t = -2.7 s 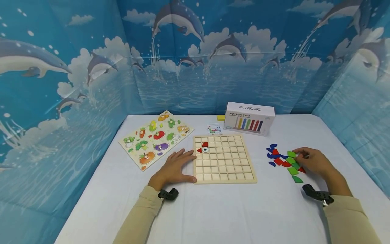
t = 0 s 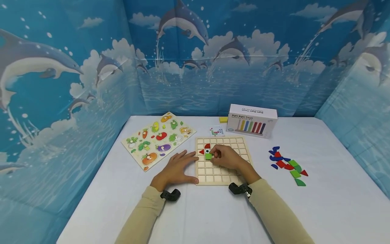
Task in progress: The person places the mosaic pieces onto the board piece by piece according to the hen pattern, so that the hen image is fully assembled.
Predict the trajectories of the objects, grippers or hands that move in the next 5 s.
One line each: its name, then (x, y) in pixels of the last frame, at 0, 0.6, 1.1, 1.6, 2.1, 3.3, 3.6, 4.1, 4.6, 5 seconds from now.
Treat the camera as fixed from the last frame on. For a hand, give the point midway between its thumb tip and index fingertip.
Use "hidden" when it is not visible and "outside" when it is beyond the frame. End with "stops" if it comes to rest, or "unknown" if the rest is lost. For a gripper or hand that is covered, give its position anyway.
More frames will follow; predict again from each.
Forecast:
right hand: (216, 158) (216, 158) (217, 158) (217, 158) (217, 158) (265, 150) (293, 157) (300, 163) stops

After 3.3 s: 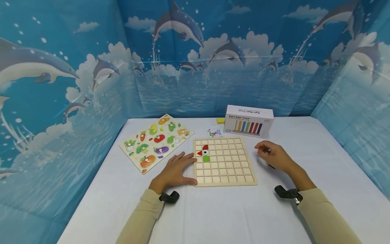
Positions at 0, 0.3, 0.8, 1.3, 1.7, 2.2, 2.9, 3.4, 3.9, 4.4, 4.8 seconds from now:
light green square tile: (290, 163) (290, 163) (290, 163) (289, 162) (289, 160) (289, 159) (289, 159) (291, 156) (277, 154) (251, 155) (230, 157)
right hand: (262, 150) (290, 156) (297, 162) (297, 162) (297, 161) (297, 161) (298, 161) (298, 159) (284, 157) (260, 157) (238, 158)

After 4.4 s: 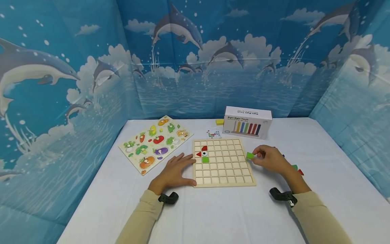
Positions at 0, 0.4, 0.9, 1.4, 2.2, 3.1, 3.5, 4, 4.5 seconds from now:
light green square tile: (250, 156) (229, 157) (211, 161) (207, 165) stops
right hand: (259, 158) (237, 159) (219, 163) (215, 166) (214, 167) (215, 167) (219, 168) (251, 170) (290, 172)

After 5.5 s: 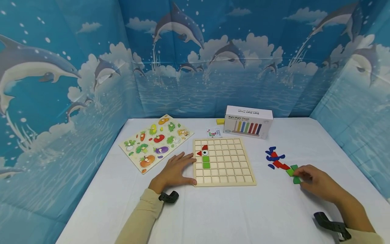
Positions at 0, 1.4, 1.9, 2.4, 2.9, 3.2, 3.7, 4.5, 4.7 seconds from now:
dark green quarter-circle tile: (297, 180) (293, 180) (291, 180) (282, 172) (251, 162) (232, 160) (211, 166) (207, 171) (207, 171)
right hand: (302, 181) (301, 183) (299, 183) (289, 176) (260, 164) (241, 162) (220, 167) (216, 173) (216, 173)

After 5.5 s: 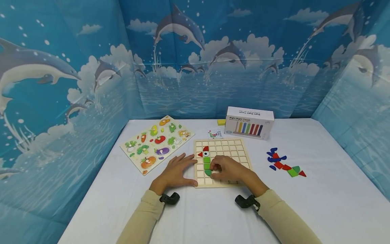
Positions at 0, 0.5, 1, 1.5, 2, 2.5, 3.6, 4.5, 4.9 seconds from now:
light green square tile: (292, 173) (292, 173) (292, 173) (292, 173) (292, 173) (294, 174) (293, 175) (289, 174) (274, 171)
right hand: (217, 174) (217, 174) (217, 174) (239, 172) (287, 175) (300, 177) (302, 179) (296, 177) (282, 174)

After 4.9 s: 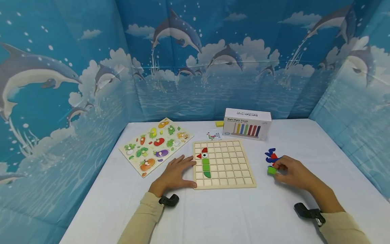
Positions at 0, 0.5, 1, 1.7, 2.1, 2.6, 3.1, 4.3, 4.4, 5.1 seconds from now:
light green square tile: (272, 171) (248, 167) (225, 168) (214, 174) stops
right hand: (280, 174) (256, 169) (233, 170) (223, 174) (223, 175) (223, 175) (223, 174) (301, 171) (303, 173) (304, 173)

